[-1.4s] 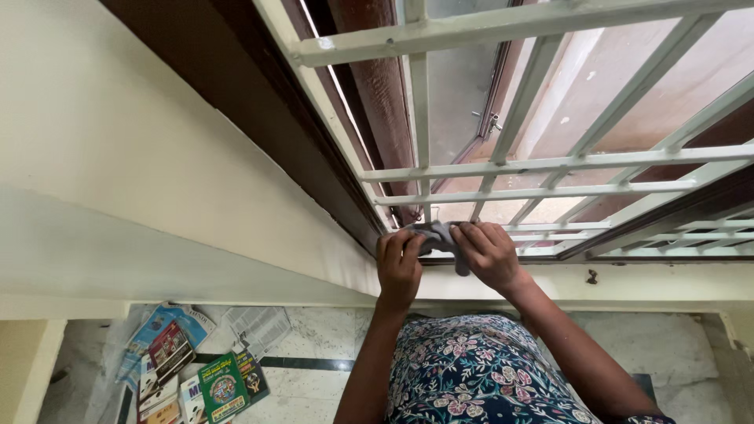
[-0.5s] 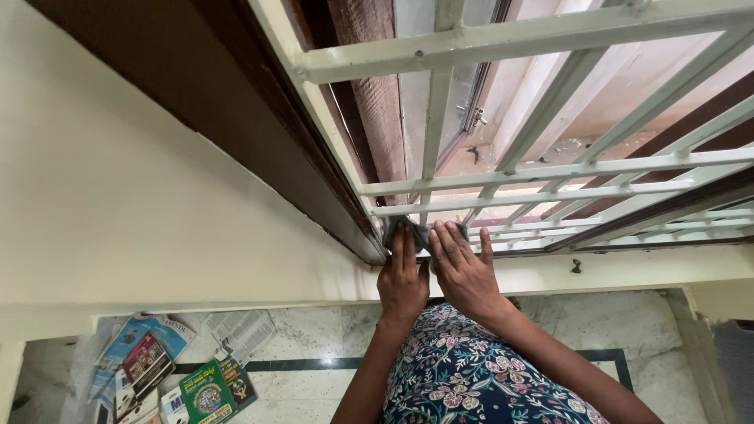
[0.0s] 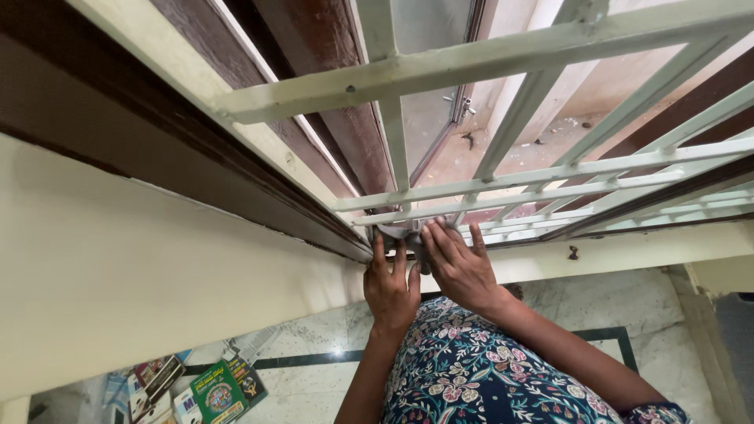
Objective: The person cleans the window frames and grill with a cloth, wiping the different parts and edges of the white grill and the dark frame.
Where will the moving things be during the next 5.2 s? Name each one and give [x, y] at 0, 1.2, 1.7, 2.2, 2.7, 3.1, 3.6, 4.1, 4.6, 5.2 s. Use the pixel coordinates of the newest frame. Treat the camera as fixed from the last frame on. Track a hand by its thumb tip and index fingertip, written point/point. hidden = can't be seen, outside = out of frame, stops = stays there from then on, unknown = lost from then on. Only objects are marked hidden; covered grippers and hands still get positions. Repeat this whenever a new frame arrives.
gray cleaning cloth: [412, 238] [489, 242] [507, 242] [502, 243] [502, 247] [475, 254] [421, 232] [437, 238] [450, 241] [474, 245]
left hand: [416, 266]/[401, 237] [466, 265]/[476, 246] [485, 252]/[495, 241] [498, 255]/[493, 227] [489, 253]/[492, 235] [457, 254]/[465, 246] [410, 253]/[406, 234] [430, 250]/[429, 240] [440, 247]/[442, 240] [470, 256]/[473, 250]
right hand: [429, 257]/[426, 225] [516, 250]/[506, 239] [528, 254]/[524, 242] [515, 245]/[516, 224] [514, 250]/[516, 229] [486, 258]/[484, 238] [435, 260]/[430, 231] [458, 253]/[448, 234] [466, 261]/[454, 242] [491, 261]/[484, 249]

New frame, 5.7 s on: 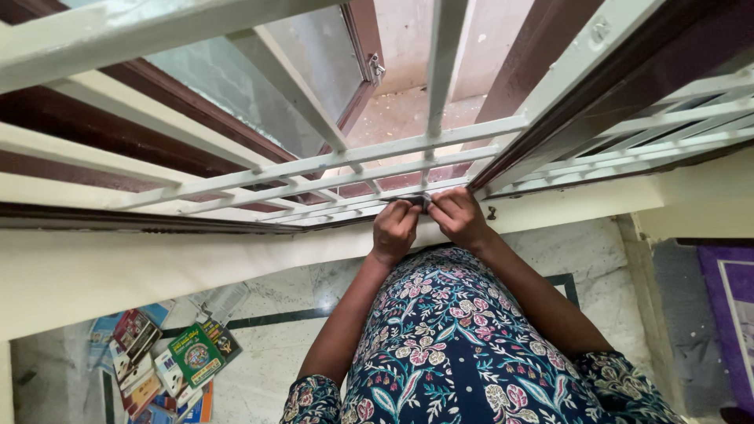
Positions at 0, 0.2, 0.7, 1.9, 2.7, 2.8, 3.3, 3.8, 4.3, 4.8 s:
gray cleaning cloth: [422, 203] [427, 211] [426, 211] [425, 203] [426, 204] [428, 206] [407, 218] [390, 208] [396, 208] [395, 201]
left hand: [416, 211]/[417, 207] [413, 227]/[416, 220] [420, 230]/[413, 199] [427, 230]/[412, 191] [429, 226]/[421, 192] [428, 224]/[422, 193] [392, 240]/[396, 218] [390, 218]/[378, 188] [397, 237]/[387, 198] [396, 220]/[394, 198]
right hand: [437, 213]/[431, 204] [452, 216]/[447, 213] [441, 221]/[437, 196] [439, 213]/[432, 189] [432, 207]/[435, 196] [432, 206]/[434, 196] [423, 233]/[414, 218] [397, 224]/[392, 192] [404, 234]/[401, 193] [397, 220]/[403, 186]

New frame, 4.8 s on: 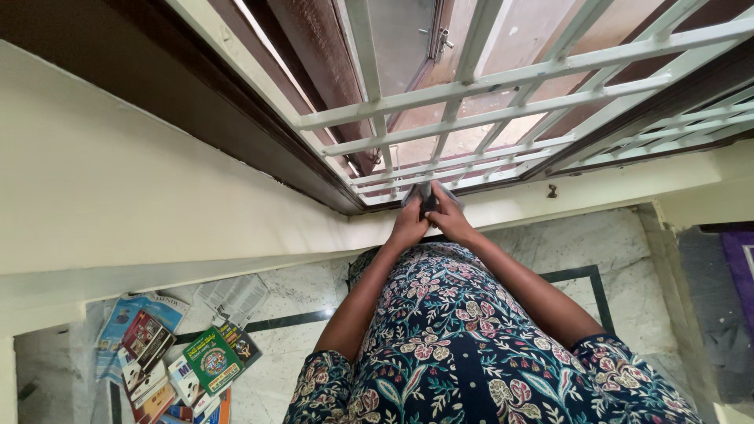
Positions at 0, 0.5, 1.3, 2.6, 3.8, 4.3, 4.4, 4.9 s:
gray cleaning cloth: [425, 196] [412, 200] [383, 198] [360, 230] [519, 196] [519, 182] [519, 179] [525, 178]
left hand: [427, 215]/[424, 193] [421, 216]/[421, 202] [397, 212]/[384, 186] [381, 258]/[361, 228] [512, 227]/[510, 199] [517, 187]/[501, 168] [514, 179]/[494, 161] [517, 175]/[512, 165]
right hand: [428, 215]/[432, 180] [422, 216]/[434, 183] [392, 213]/[388, 192] [382, 257]/[373, 227] [535, 225]/[546, 194] [537, 176]/[538, 158] [537, 168]/[541, 152] [542, 168]/[543, 162]

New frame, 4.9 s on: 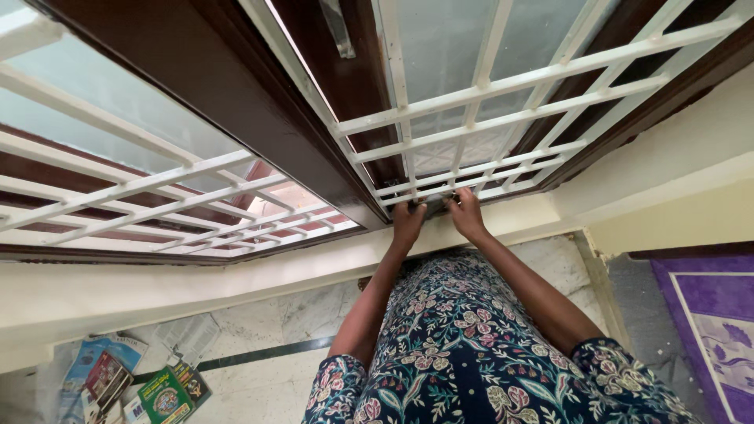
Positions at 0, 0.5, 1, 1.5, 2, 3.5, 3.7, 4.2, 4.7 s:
gray cleaning cloth: [432, 206] [431, 213] [500, 192] [500, 179] [440, 196] [694, 29] [723, 64] [511, 196] [630, 80]
left hand: [424, 204]/[421, 195] [418, 232]/[412, 217] [452, 230]/[446, 210] [445, 226]/[442, 204] [407, 228]/[407, 222] [266, 205]/[221, 210] [240, 227]/[249, 197] [268, 188]/[223, 191] [270, 191]/[215, 176]
right hand: [446, 197]/[446, 192] [457, 210]/[460, 207] [487, 202]/[488, 195] [506, 189]/[512, 185] [406, 205]/[402, 200] [748, 34]/outside [662, 92]/outside [495, 200]/[529, 185] [618, 100]/[700, 77]

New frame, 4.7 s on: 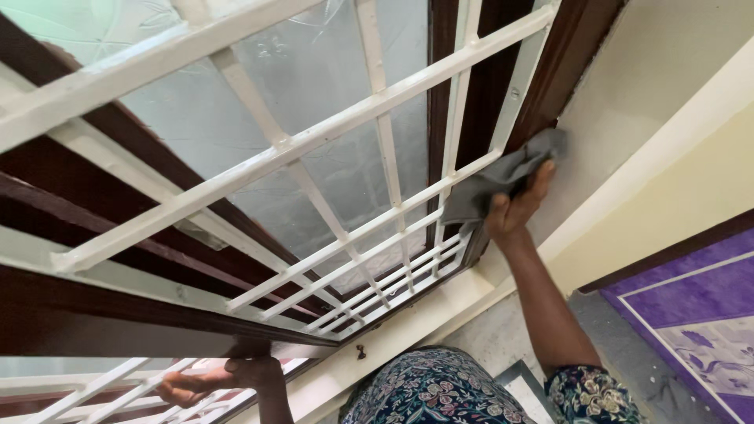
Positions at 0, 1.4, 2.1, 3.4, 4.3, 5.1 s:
gray cleaning cloth: [501, 177] [452, 214] [314, 393] [337, 391] [237, 357] [294, 355]
left hand: [227, 369]/[167, 374] [280, 366]/[226, 379] [305, 405]/[285, 389] [291, 417]/[284, 409] [239, 394]/[173, 380] [331, 372]/[288, 358]
right hand: [499, 193]/[547, 163] [457, 209]/[457, 198] [324, 407]/[320, 368] [366, 349]/[364, 339] [309, 305]/[305, 286] [313, 359]/[309, 337]

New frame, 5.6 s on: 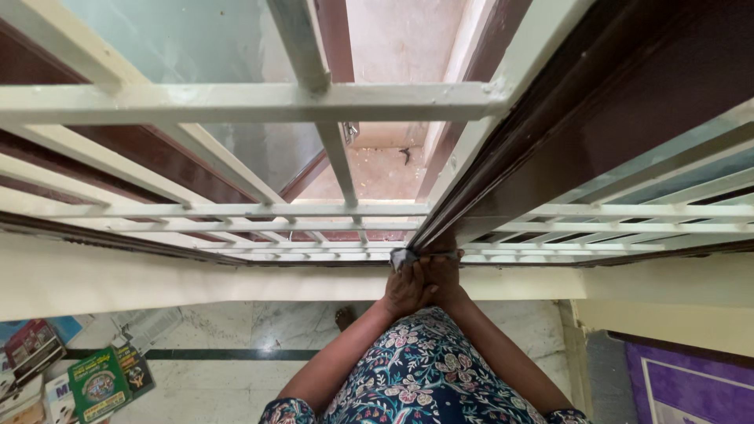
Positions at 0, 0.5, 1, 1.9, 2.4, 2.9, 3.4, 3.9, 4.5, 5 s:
gray cleaning cloth: [412, 256] [423, 262] [428, 258] [430, 254] [413, 279] [380, 261] [380, 259] [366, 260] [369, 256] [385, 270]
left hand: [437, 287]/[420, 257] [415, 288]/[408, 257] [412, 279]/[403, 251] [412, 254]/[414, 236] [401, 273]/[396, 258] [366, 268]/[354, 241] [371, 290]/[368, 251] [361, 289]/[357, 247] [355, 262]/[360, 248] [369, 291]/[375, 276]
right hand: [409, 266]/[411, 249] [442, 283]/[440, 265] [456, 263]/[459, 260] [444, 255]/[443, 244] [431, 264]/[432, 254] [401, 265]/[399, 248] [381, 280]/[391, 248] [375, 268]/[369, 233] [383, 273]/[375, 252] [395, 284]/[386, 265]

